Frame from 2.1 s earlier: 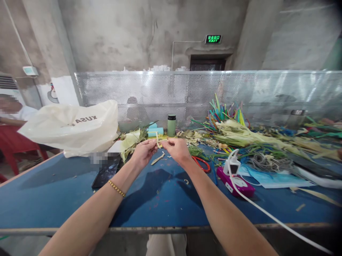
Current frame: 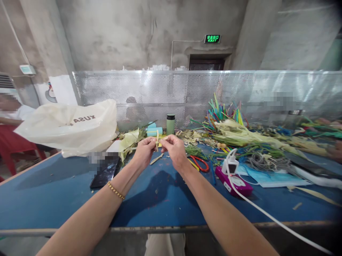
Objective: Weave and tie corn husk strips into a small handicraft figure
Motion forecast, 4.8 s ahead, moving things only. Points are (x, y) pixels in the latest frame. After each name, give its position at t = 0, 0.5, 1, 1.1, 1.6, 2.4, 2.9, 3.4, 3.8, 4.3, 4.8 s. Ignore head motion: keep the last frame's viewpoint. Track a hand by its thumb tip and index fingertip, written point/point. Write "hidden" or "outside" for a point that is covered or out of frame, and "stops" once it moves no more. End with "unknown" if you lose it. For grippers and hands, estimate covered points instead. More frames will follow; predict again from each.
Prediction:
left hand: (160, 139)/(157, 145) (160, 138)/(158, 145) (163, 142)/(161, 143) (163, 142)/(161, 144) (164, 144)/(161, 146) (165, 147)/(164, 145) (166, 147)/(162, 147) (166, 149)/(163, 148) (164, 149)/(163, 146) (165, 151)/(163, 148) (165, 149)/(163, 145)
right hand: (160, 139)/(163, 143) (162, 138)/(165, 142) (163, 138)/(166, 142) (163, 138)/(166, 142) (163, 139)/(165, 142) (160, 140)/(164, 142) (162, 140)/(165, 144) (163, 140)/(165, 144) (167, 138)/(166, 140) (159, 143)/(164, 148) (160, 141)/(163, 144)

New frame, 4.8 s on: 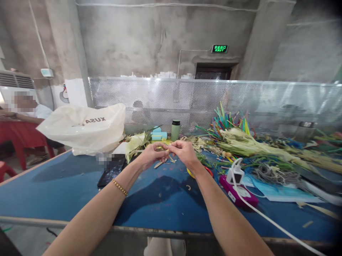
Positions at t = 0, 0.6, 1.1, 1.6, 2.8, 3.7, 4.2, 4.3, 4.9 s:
left hand: (170, 154)/(168, 150) (170, 159)/(167, 157) (171, 158)/(167, 156) (167, 147)/(163, 149) (166, 148)/(164, 149) (168, 148)/(165, 149) (166, 145)/(163, 146) (164, 143)/(160, 145) (163, 145)/(160, 145)
right hand: (166, 146)/(169, 149) (165, 151)/(166, 153) (165, 149)/(166, 152) (163, 149)/(164, 154) (165, 150)/(167, 152) (166, 145)/(169, 148) (169, 141)/(170, 145) (172, 139)/(173, 144) (162, 148)/(163, 150)

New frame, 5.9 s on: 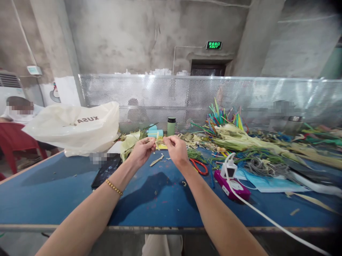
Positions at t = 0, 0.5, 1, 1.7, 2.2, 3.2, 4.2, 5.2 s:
small woven corn husk strip: (157, 141) (158, 142) (160, 143) (160, 144) (159, 144) (159, 146) (160, 144) (161, 147)
left hand: (157, 141)/(155, 142) (159, 141)/(157, 143) (162, 143)/(159, 145) (163, 143)/(158, 145) (162, 148)/(162, 145) (162, 149)/(159, 149) (161, 147)/(160, 147) (162, 151)/(162, 151)
right hand: (163, 139)/(163, 144) (158, 145)/(159, 145) (159, 146)/(163, 145) (163, 145)/(164, 144) (160, 146)/(160, 146) (161, 149)/(160, 150) (162, 146)/(160, 148) (162, 144)/(163, 148)

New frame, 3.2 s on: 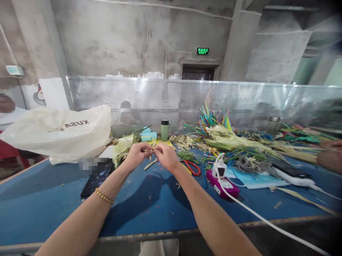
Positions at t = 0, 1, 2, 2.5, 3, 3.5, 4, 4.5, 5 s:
right hand: (154, 151)/(154, 153) (156, 149)/(154, 151) (156, 147)/(156, 151) (157, 146)/(157, 150) (156, 146)/(156, 149) (154, 148)/(155, 152) (154, 147)/(155, 151) (158, 142)/(160, 147) (158, 143)/(158, 143)

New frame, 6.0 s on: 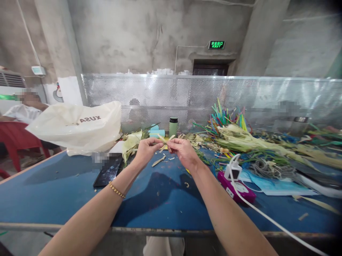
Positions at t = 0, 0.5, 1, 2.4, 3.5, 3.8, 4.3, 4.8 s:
small woven corn husk strip: (165, 142) (167, 142) (164, 144) (170, 152) (170, 150) (170, 150) (167, 147) (164, 143)
left hand: (165, 145)/(164, 144) (162, 143)/(166, 143) (164, 145)/(163, 149) (171, 153)/(173, 157) (172, 154)/(174, 153) (173, 153)/(172, 157) (169, 149)/(167, 154) (169, 146)/(166, 141)

